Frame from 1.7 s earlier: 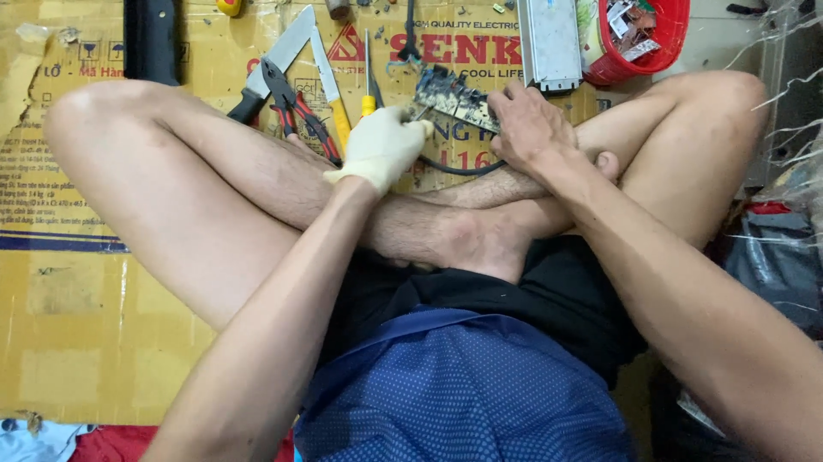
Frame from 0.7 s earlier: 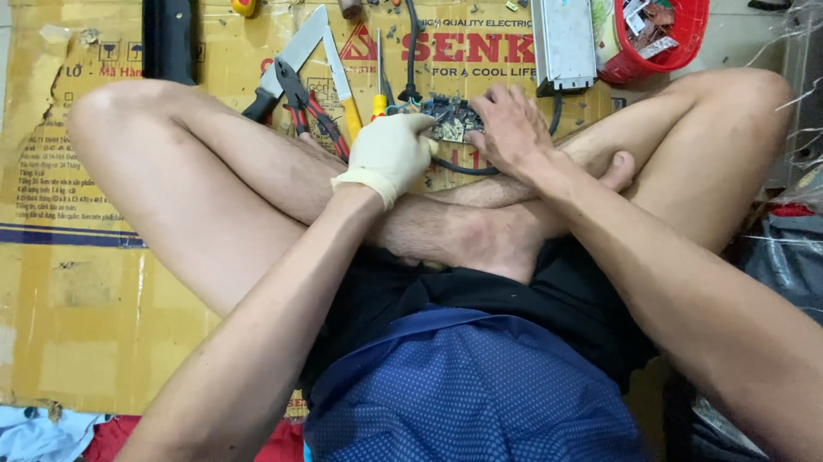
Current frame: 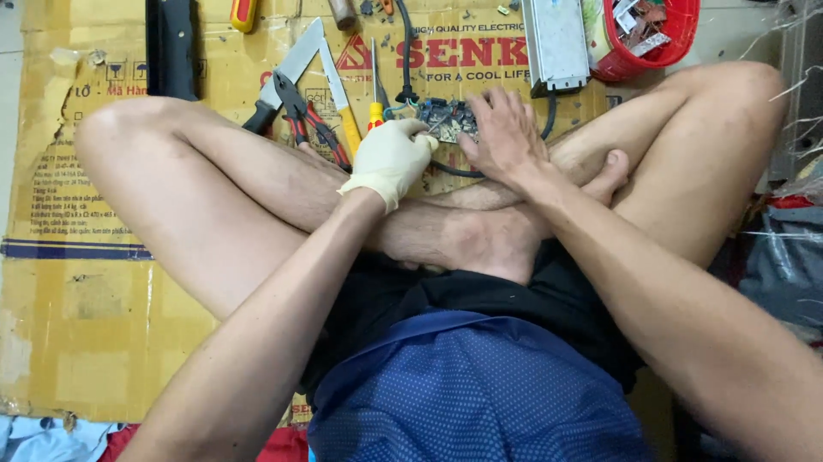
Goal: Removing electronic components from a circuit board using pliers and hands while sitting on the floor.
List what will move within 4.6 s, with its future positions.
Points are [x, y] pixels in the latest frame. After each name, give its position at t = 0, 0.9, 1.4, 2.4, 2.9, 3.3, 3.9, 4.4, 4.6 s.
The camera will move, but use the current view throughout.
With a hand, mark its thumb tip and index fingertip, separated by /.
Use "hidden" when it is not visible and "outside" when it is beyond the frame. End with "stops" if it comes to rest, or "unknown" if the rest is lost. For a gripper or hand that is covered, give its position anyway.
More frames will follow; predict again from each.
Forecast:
green circuit board: [468, 123] [489, 108] [506, 99] [507, 96] [492, 102] [498, 106] [485, 102] [495, 107] [491, 107]
red and black pliers: [300, 113] [305, 105] [301, 82] [392, 74] [422, 96] [429, 99] stops
small wooden-handled screwdriver: [430, 131] [414, 160] stops
black cord with grommet and wires: [406, 54] [406, 54] outside outside [444, 14] [453, 13] [443, 16] [437, 25] [437, 25]
left hand: [427, 137]/[432, 133] [380, 85]/[364, 96] [350, 83]/[313, 90] [401, 104]/[398, 100] [427, 123]/[416, 119] [429, 129]/[420, 117] [430, 112]/[428, 109] [420, 118]/[412, 120] [416, 117]/[404, 112]
right hand: [463, 132]/[469, 99] [496, 64]/[501, 59] [498, 80]/[512, 60] [505, 46]/[477, 50] [500, 47]/[467, 86] [500, 40]/[476, 81] [488, 56]/[469, 80] [472, 73]/[473, 84] [465, 81]/[495, 73]

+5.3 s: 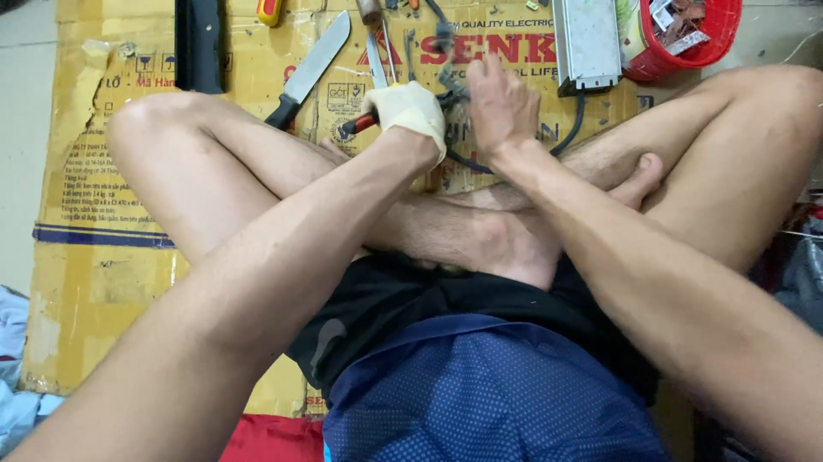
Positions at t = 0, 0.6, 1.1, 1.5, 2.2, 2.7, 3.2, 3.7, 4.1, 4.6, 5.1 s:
green circuit board: [484, 109] [495, 111] [477, 108] [476, 110] [492, 119] [496, 120] [501, 100] [502, 78] [498, 72] [506, 85] [507, 101]
red and black pliers: [401, 112] [426, 110] [434, 118] [436, 118] [373, 82] [386, 83] [425, 103] [438, 102] [440, 103] [440, 96] [448, 74]
left hand: [415, 122]/[402, 124] [417, 131]/[407, 118] [428, 138]/[419, 126] [426, 135]/[417, 127] [390, 86]/[383, 99] [399, 101]/[388, 100] [408, 122]/[395, 143] [438, 124]/[420, 148] [436, 121]/[422, 135] [429, 117]/[419, 130] [443, 99]/[442, 120]
right hand: [489, 72]/[483, 76] [480, 94]/[483, 36] [477, 103]/[470, 78] [487, 102]/[482, 79] outside [481, 119]/[510, 104] [503, 106]/[504, 90] [494, 95]/[514, 75] [486, 83]/[502, 76] [490, 75]/[502, 98] [485, 102]/[525, 72]

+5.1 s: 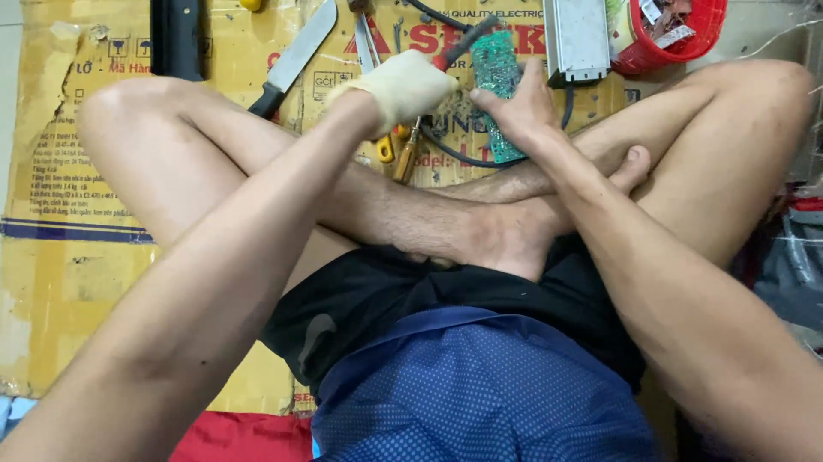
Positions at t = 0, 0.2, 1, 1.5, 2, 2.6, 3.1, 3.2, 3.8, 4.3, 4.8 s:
green circuit board: [499, 95] [496, 96] [490, 96] [489, 91] [497, 89] [501, 99] [505, 96] [505, 96] [505, 96] [524, 88] [515, 81]
red and black pliers: [444, 60] [424, 93] [329, 56] [327, 58] [338, 77] stops
small wooden-handled screwdriver: [409, 149] [409, 149] [409, 149] [409, 149] [423, 132] [431, 122] [392, 126] stops
left hand: [437, 89]/[435, 111] [419, 113]/[429, 133] [345, 59]/[355, 72] [369, 72]/[328, 50] [403, 133]/[395, 99] [423, 131]/[426, 120] [460, 135]/[447, 132] [459, 137]/[451, 136] [455, 120]/[455, 122] [451, 14]/outside [438, 31]/[417, 18]
right hand: [477, 95]/[516, 66] [489, 74]/[511, 46] outside/[678, 9] [467, 122]/[514, 71] [484, 115]/[523, 76] [517, 92]/[520, 79] [465, 137]/[460, 120] [464, 140]/[465, 126] outside [509, 101]/[529, 74] [496, 120]/[523, 74]

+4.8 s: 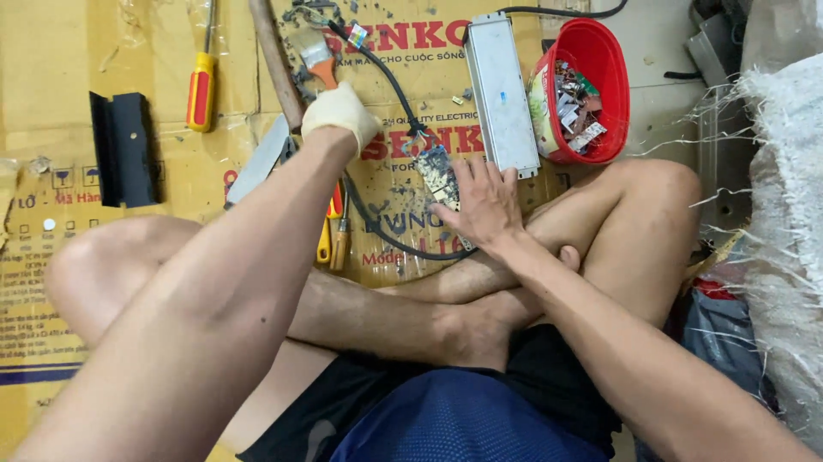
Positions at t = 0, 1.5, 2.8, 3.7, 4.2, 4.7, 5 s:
green circuit board: [442, 187] [488, 196] [530, 210] [487, 200] [452, 191] [446, 203] [407, 214]
orange-handled paintbrush: [320, 64] [391, 211] [382, 211] [386, 138] [354, 171] [325, 136] [270, 146]
black cable of metal casing: [435, 255] [435, 255] [513, 213] [447, 133] [439, 136] [449, 182] [419, 139]
black cord with grommet and wires: [390, 80] hidden hidden [439, 82] [415, 105] [394, 124] [382, 135]
left hand: [369, 125]/[348, 111] [358, 174]/[364, 168] [364, 189]/[370, 182] [363, 125]/[366, 113] [335, 156]/[346, 142] [324, 130]/[333, 122] [267, 158]/[266, 128]
right hand: [433, 204]/[453, 161] [477, 159]/[488, 129] [533, 112]/[501, 130] [462, 147]/[465, 150] [444, 159]/[454, 154] [429, 173]/[445, 160] [404, 212]/[413, 170]

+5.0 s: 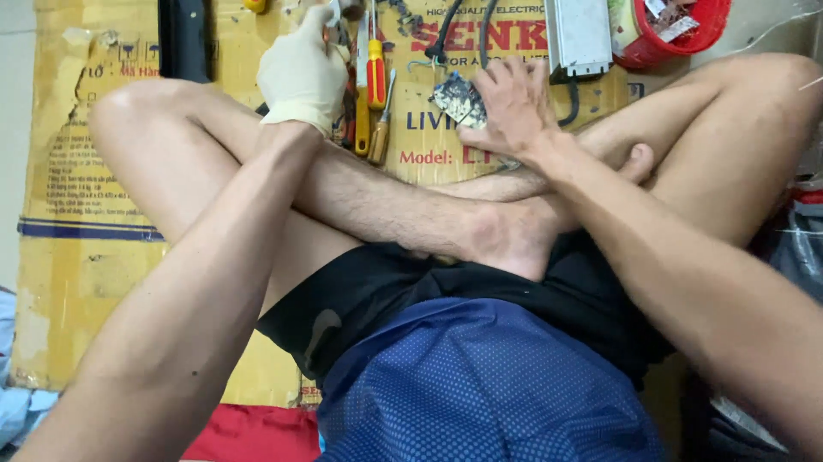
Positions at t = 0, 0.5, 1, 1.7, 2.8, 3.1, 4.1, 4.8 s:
small wooden-handled screwdriver: [383, 123] [392, 128] [419, 126] [395, 98] [416, 117] hidden hidden hidden
orange-handled paintbrush: [334, 19] [321, 75] stops
black cord with grommet and wires: [446, 28] [428, 40] stops
left hand: [329, 47]/[331, 13] [405, 125]/[378, 125] [432, 108]/[402, 115] [407, 98]/[385, 108] [420, 121]/[430, 118] [432, 113]/[435, 106] [430, 129]/[433, 118] [431, 127]/[429, 128]
right hand: [460, 124]/[474, 78] [461, 115]/[473, 82] [481, 113]/[494, 92] [461, 121]/[473, 86] [464, 125]/[470, 93] stops

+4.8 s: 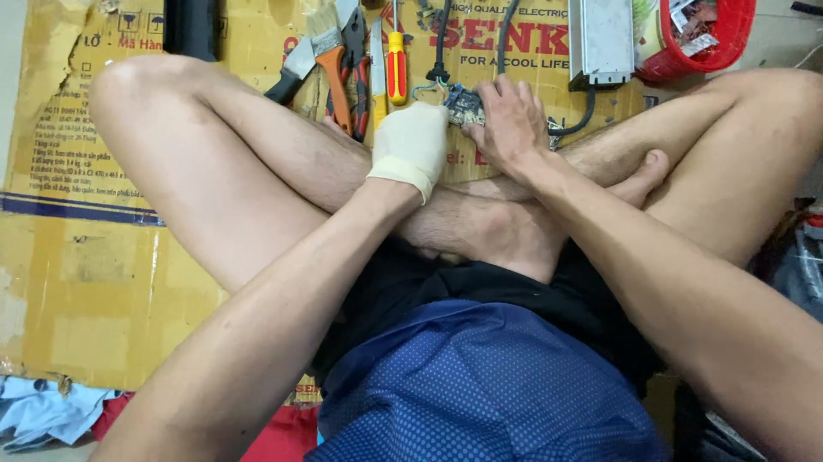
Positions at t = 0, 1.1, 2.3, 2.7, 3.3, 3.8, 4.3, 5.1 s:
left hand: [435, 123]/[433, 125] [446, 108]/[445, 105] [421, 117]/[423, 119] [428, 104]/[432, 103] [445, 131]/[444, 111] [423, 120]/[433, 103] [423, 86]/[421, 87] [445, 114]/[448, 99]

